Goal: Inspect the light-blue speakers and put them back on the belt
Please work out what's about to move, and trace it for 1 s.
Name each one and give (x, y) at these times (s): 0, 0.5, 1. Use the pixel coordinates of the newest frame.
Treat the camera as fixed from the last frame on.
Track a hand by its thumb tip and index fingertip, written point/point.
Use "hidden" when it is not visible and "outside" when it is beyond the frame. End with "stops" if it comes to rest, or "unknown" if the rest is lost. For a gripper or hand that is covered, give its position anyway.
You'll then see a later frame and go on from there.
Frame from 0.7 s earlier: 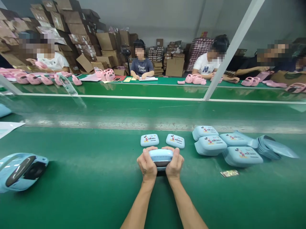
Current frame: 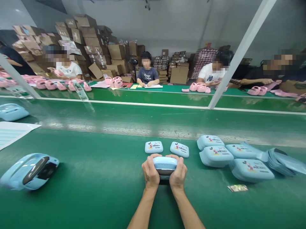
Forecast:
light-blue Mickey speaker with handle: (165, 166) (165, 154) (157, 155)
left hand: (149, 155)/(161, 156) (163, 155)/(159, 141) (150, 147)/(155, 147)
right hand: (181, 156)/(168, 158) (180, 143)/(169, 145) (171, 159)/(167, 149)

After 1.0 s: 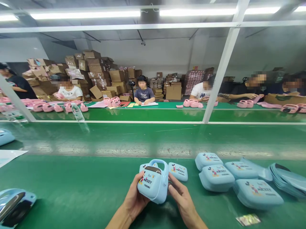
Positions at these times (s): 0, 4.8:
light-blue Mickey speaker with handle: (154, 182) (132, 139)
light-blue Mickey speaker with handle: (15, 206) (67, 178)
light-blue Mickey cover panel: (143, 168) (173, 171)
left hand: (146, 171)/(153, 171) (53, 175)/(65, 165)
right hand: (169, 186)/(164, 173) (178, 172)/(167, 172)

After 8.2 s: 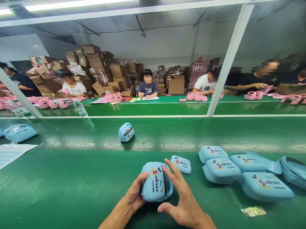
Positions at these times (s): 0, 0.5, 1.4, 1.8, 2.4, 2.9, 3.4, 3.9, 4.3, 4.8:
light-blue Mickey speaker with handle: (156, 182) (154, 188) (154, 190) (152, 190) (157, 184) (158, 184) (156, 178) (157, 179) (160, 178) (164, 181)
light-blue Mickey cover panel: (156, 183) (161, 190) (162, 193) (160, 193) (157, 188) (156, 194) (152, 186) (158, 189) (161, 188) (165, 191)
left hand: (149, 172)/(157, 170) (157, 185)/(155, 168) (158, 185)/(154, 169) (158, 183)/(153, 170) (150, 190)/(151, 163) (159, 185)/(154, 170) (146, 170)/(149, 163) (156, 195)/(156, 168) (161, 194)/(157, 169) (167, 201)/(162, 170)
right hand: (157, 206)/(162, 168) (155, 217)/(158, 173) (155, 218)/(158, 174) (151, 220)/(157, 173) (164, 186)/(164, 165) (158, 195)/(165, 173) (156, 196)/(163, 166) (165, 195)/(163, 167) (166, 193)/(165, 166) (179, 167)/(165, 170)

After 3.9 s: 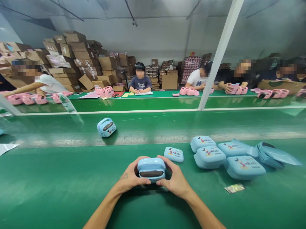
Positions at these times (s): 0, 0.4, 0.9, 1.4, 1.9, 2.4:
light-blue Mickey speaker with handle: (152, 170) (154, 169) (158, 171) (159, 171) (155, 168) (150, 164)
light-blue Mickey cover panel: (152, 179) (155, 178) (159, 180) (160, 180) (155, 176) (150, 165)
left hand: (151, 184)/(150, 160) (155, 183)/(151, 161) (161, 188)/(156, 162) (162, 186)/(157, 163) (154, 176)/(152, 159) (143, 157)/(148, 158)
right hand: (159, 184)/(157, 158) (160, 181)/(159, 157) (172, 157)/(159, 161) (173, 155)/(161, 163) (173, 154)/(160, 155) (163, 160)/(158, 154)

